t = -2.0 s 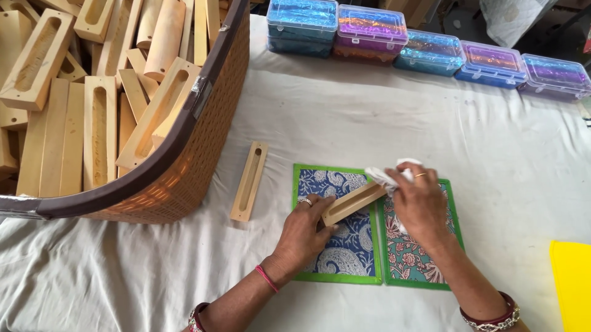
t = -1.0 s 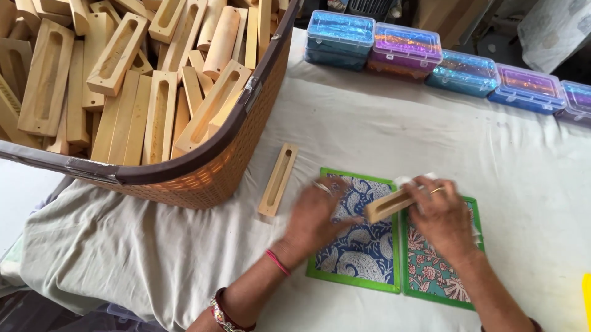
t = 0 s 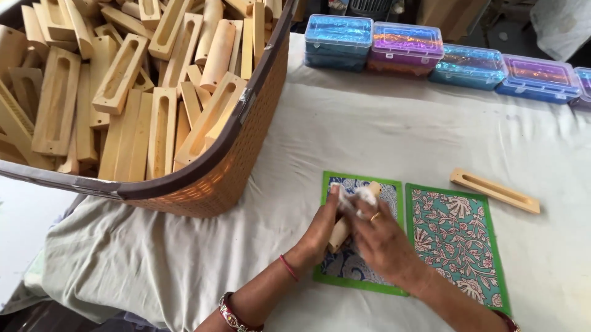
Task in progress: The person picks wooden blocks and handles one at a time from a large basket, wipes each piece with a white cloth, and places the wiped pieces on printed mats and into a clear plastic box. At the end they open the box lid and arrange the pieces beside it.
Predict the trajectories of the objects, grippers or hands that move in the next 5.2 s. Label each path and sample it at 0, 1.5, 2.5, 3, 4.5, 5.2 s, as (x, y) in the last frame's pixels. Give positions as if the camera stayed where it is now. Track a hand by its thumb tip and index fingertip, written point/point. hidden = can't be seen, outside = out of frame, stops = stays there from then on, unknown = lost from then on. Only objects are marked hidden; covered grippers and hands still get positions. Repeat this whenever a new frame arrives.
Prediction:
slotted wooden block: (495, 191) (495, 191) (495, 191) (495, 191) (495, 191) (475, 184)
slotted wooden block: (351, 219) (354, 222) (376, 220) (383, 215) (351, 156) (351, 156)
white cloth: (356, 198) (394, 227) (369, 228) (366, 217) (566, 248) (584, 249)
left hand: (336, 191)/(359, 217) (349, 211)/(362, 217) (349, 231)/(356, 189) (347, 236)/(363, 196) (354, 179)/(343, 145) (340, 239)/(336, 173)
right hand: (353, 234)/(344, 208) (388, 204)/(390, 183) (368, 245)/(361, 227) (366, 243)/(360, 227) (538, 213)/(539, 198) (470, 196)/(471, 180)

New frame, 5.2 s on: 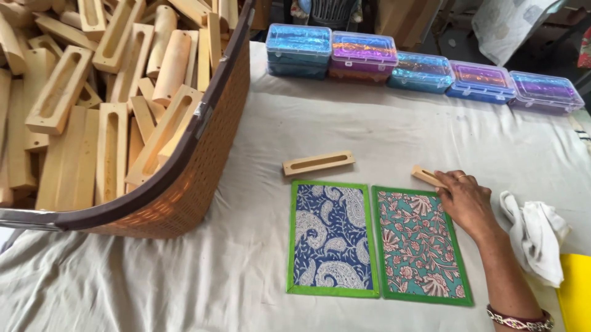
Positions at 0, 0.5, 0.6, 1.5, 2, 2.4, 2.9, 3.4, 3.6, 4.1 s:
slotted wooden block: (438, 181) (363, 212) (360, 219) (343, 218) (350, 222) (376, 212) (357, 216) (346, 212) (350, 218) (365, 210)
white cloth: (535, 235) (535, 235) (535, 235) (344, 225) (389, 218) (337, 217) (379, 217) (369, 203) (371, 201) (382, 198)
left hand: (306, 248)/(300, 181) (349, 233)/(332, 180) (349, 236)/(341, 199) (334, 234)/(333, 215) (337, 237)/(335, 215) (332, 234)/(337, 212) (338, 235)/(333, 208) (333, 219)/(337, 215) (339, 225)/(342, 210) (347, 228)/(355, 212)
right hand: (438, 192)/(437, 176) (367, 222)/(359, 199) (362, 234)/(353, 205) (362, 234)/(352, 219) (396, 230)/(390, 212) (344, 234)/(339, 220) (383, 224)/(379, 214) (374, 214)/(366, 195) (376, 211)/(372, 190) (388, 213)/(382, 187)

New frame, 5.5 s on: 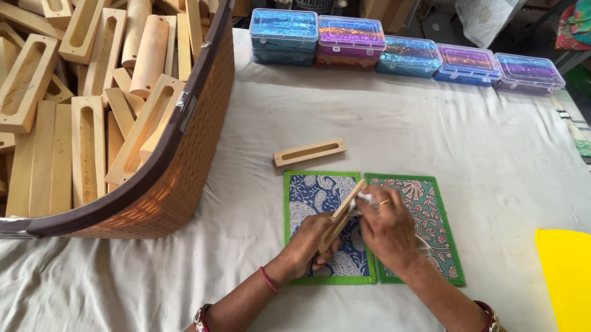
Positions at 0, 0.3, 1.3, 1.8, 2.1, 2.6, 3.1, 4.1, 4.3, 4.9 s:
slotted wooden block: (343, 214) (337, 205) (331, 206) (311, 185) (315, 186) (300, 179) stops
slotted wooden block: (309, 152) (309, 152) (309, 152) (309, 152) (309, 152) (309, 152) (309, 152) (307, 159) (313, 148) (294, 174)
white cloth: (362, 203) (333, 231) (390, 211) (391, 212) (392, 213) (383, 219) (395, 215) (494, 208) stops
left hand: (332, 218)/(339, 231) (329, 212)/(340, 227) (323, 205)/(323, 206) (288, 194)/(280, 170) (294, 199)/(287, 174) (267, 181)/(235, 156) (293, 201)/(268, 156) (278, 190)/(259, 159) (279, 188)/(260, 157) (277, 193)/(265, 157)
right hand: (361, 216)/(358, 203) (340, 239)/(336, 229) (401, 187)/(398, 180) (396, 187)/(393, 180) (397, 187)/(393, 180) (391, 192)/(389, 184) (409, 183)/(410, 175) (318, 164)/(309, 147) (323, 157)/(317, 145) (305, 186)/(298, 161)

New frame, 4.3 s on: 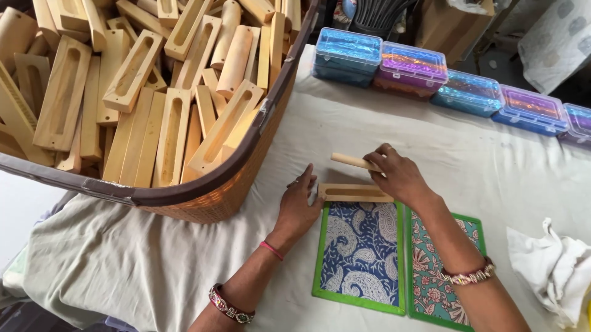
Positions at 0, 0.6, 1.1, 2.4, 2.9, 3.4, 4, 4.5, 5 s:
slotted wooden block: (356, 193) (356, 193) (356, 193) (401, 187) (416, 191) stops
slotted wooden block: (362, 164) (341, 187) (347, 189) (405, 181) (417, 185) stops
left hand: (323, 197)/(310, 163) (320, 201)/(315, 164) (318, 200)/(314, 163) (321, 197)/(315, 167) (332, 192)/(312, 158) (330, 199)/(318, 170) (329, 201)/(318, 172) stops
right hand: (370, 175)/(366, 161) (350, 200)/(347, 174) (354, 205)/(349, 177) (402, 198)/(406, 167) (433, 198)/(453, 165) (442, 209)/(452, 177) (429, 207)/(437, 174) (427, 203)/(428, 178) (428, 207)/(437, 173)

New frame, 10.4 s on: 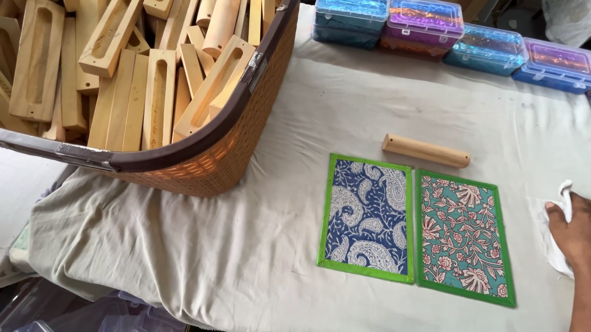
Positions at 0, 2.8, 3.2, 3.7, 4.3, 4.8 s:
white cloth: (557, 235) hidden (550, 234) (503, 216) (385, 194) (426, 181)
clear plastic box: hidden outside (253, 289) (410, 216) (414, 214) (401, 215)
left hand: outside/(488, 313) outside (205, 273)/(208, 234) (375, 244)/(342, 180) (372, 253)/(358, 170) (371, 255)/(355, 169)

